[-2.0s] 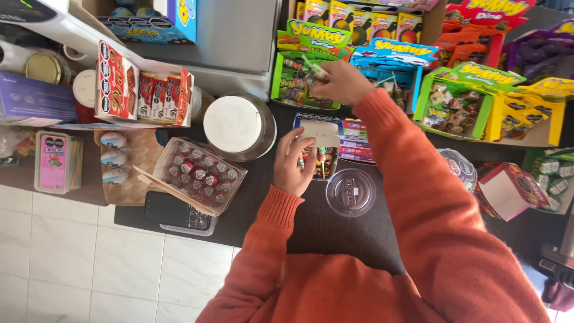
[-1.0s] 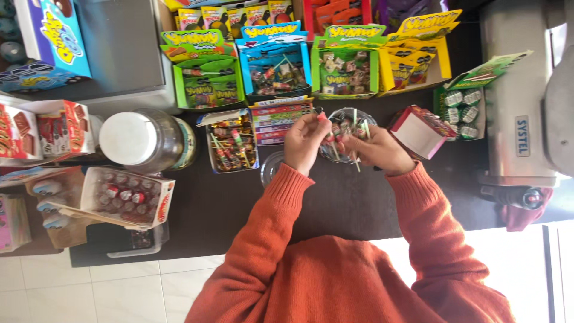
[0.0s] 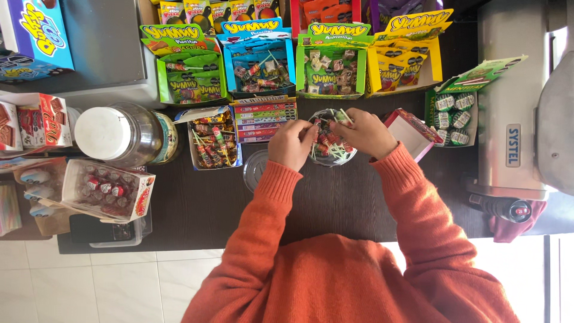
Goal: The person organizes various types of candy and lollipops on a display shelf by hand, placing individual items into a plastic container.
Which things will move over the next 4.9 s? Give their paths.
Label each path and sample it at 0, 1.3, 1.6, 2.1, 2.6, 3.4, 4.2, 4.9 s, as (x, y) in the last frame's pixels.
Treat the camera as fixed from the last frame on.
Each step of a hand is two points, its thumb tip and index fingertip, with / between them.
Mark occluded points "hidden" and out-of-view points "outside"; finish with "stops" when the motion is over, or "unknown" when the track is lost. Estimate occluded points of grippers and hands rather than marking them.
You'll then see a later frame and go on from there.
bunch of wrapped lollipops: (332, 139) (334, 141) (321, 141) (313, 148) hidden hidden hidden hidden
bunch of wrapped lollipops: (219, 138) (219, 138) (219, 138) (219, 138) (227, 135) (213, 135) (241, 145) (311, 159)
small bunch of wrapped lollipops: (203, 150) (203, 150) (203, 150) (203, 150) (206, 149) (206, 146) (207, 150) (282, 144)
left hand: (317, 128)/(312, 130) (319, 138)/(322, 135) (299, 134)/(302, 131) (292, 154)/(295, 151) (219, 152)/(203, 151) (218, 154)/(211, 146) (220, 154)/(221, 147) (295, 137)/(293, 136)
right hand: (332, 128)/(341, 129) (344, 121)/(343, 132) (323, 145)/(321, 138) (313, 140)/(304, 130) (228, 146)/(229, 132) (220, 143)/(220, 126) (246, 151)/(243, 137) (308, 169)/(304, 147)

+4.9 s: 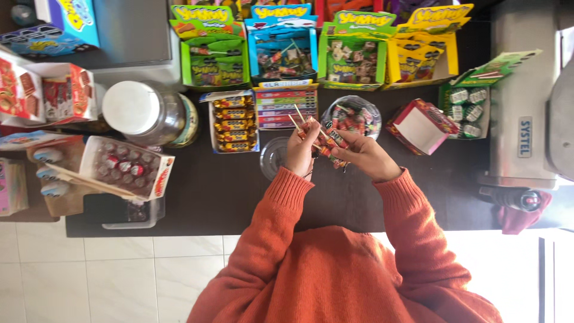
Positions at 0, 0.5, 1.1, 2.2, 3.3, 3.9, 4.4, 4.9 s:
bunch of wrapped lollipops: (333, 144) (382, 134) (370, 115) (361, 122) (354, 129) (352, 125) (352, 125) hidden
small bunch of wrapped lollipops: (303, 129) (324, 108) (329, 108) (339, 109) (338, 127) (341, 125) (341, 125) hidden
left hand: (316, 123)/(313, 122) (337, 106)/(329, 113) (341, 110)/(331, 114) (339, 117)/(335, 103) (327, 133)/(330, 132) (326, 113)/(328, 102) (330, 120)/(324, 118) (258, 88)/(255, 72)
right hand: (330, 153)/(325, 133) (376, 135)/(373, 126) (364, 121)/(365, 115) (361, 117)/(363, 122) (360, 133)/(360, 127) (364, 131)/(378, 118) (375, 109)/(376, 103) (315, 91)/(317, 75)

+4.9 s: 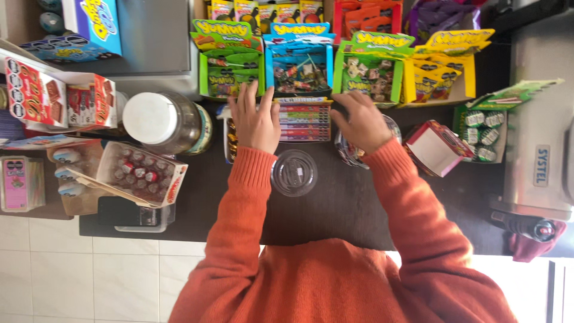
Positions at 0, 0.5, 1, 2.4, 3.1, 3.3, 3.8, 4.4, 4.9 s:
red and green wrapped lollipops: (282, 72) (282, 72) (294, 75) (286, 74) (327, 39) (329, 47) (361, 82) (391, 140) (418, 152)
wrapped lollipop: hidden hidden hidden hidden hidden hidden (285, 71) (312, 73) (376, 133)
blue and white candy box with flap: (239, 135) (250, 135) (252, 140) (247, 139) (245, 136) (243, 135) (241, 129) stops
left hand: (276, 104)/(273, 89) (287, 138)/(280, 109) (293, 138)/(290, 122) (290, 141)/(288, 121) (292, 136)/(287, 123) (291, 115)/(284, 127) (286, 75)/(289, 80) (313, 76)/(314, 79) (372, 139)/(372, 140)
right hand: (332, 110)/(335, 94) (299, 116)/(300, 117) (305, 91)/(308, 86) (301, 70)/(303, 66) (331, 33)/(326, 48) (330, 45)/(327, 61) (356, 88)/(356, 101) (380, 140)/(384, 145) (416, 152)/(404, 136)

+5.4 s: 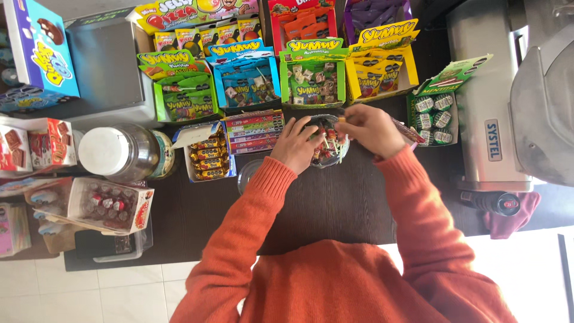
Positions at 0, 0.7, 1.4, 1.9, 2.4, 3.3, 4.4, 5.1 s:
red and green wrapped lollipops: (341, 128) (327, 135) (319, 142) (320, 136) hidden hidden hidden hidden
few red wrapped lollipops: hidden hidden hidden hidden (273, 92) (258, 104) (287, 73) (348, 132)
left hand: (312, 147)/(321, 138) (315, 153)/(321, 149) (306, 144)/(305, 144) (256, 102)/(254, 101) (281, 121)/(265, 116) (283, 128)/(267, 116) (279, 123)/(267, 107) (321, 158)/(316, 145)
right hand: (334, 127)/(342, 116) (329, 129)/(332, 117) (326, 132)/(321, 132) (300, 95)/(293, 92) (278, 81)/(279, 80) (264, 105)/(270, 104) (280, 73)/(280, 63) (343, 140)/(346, 122)

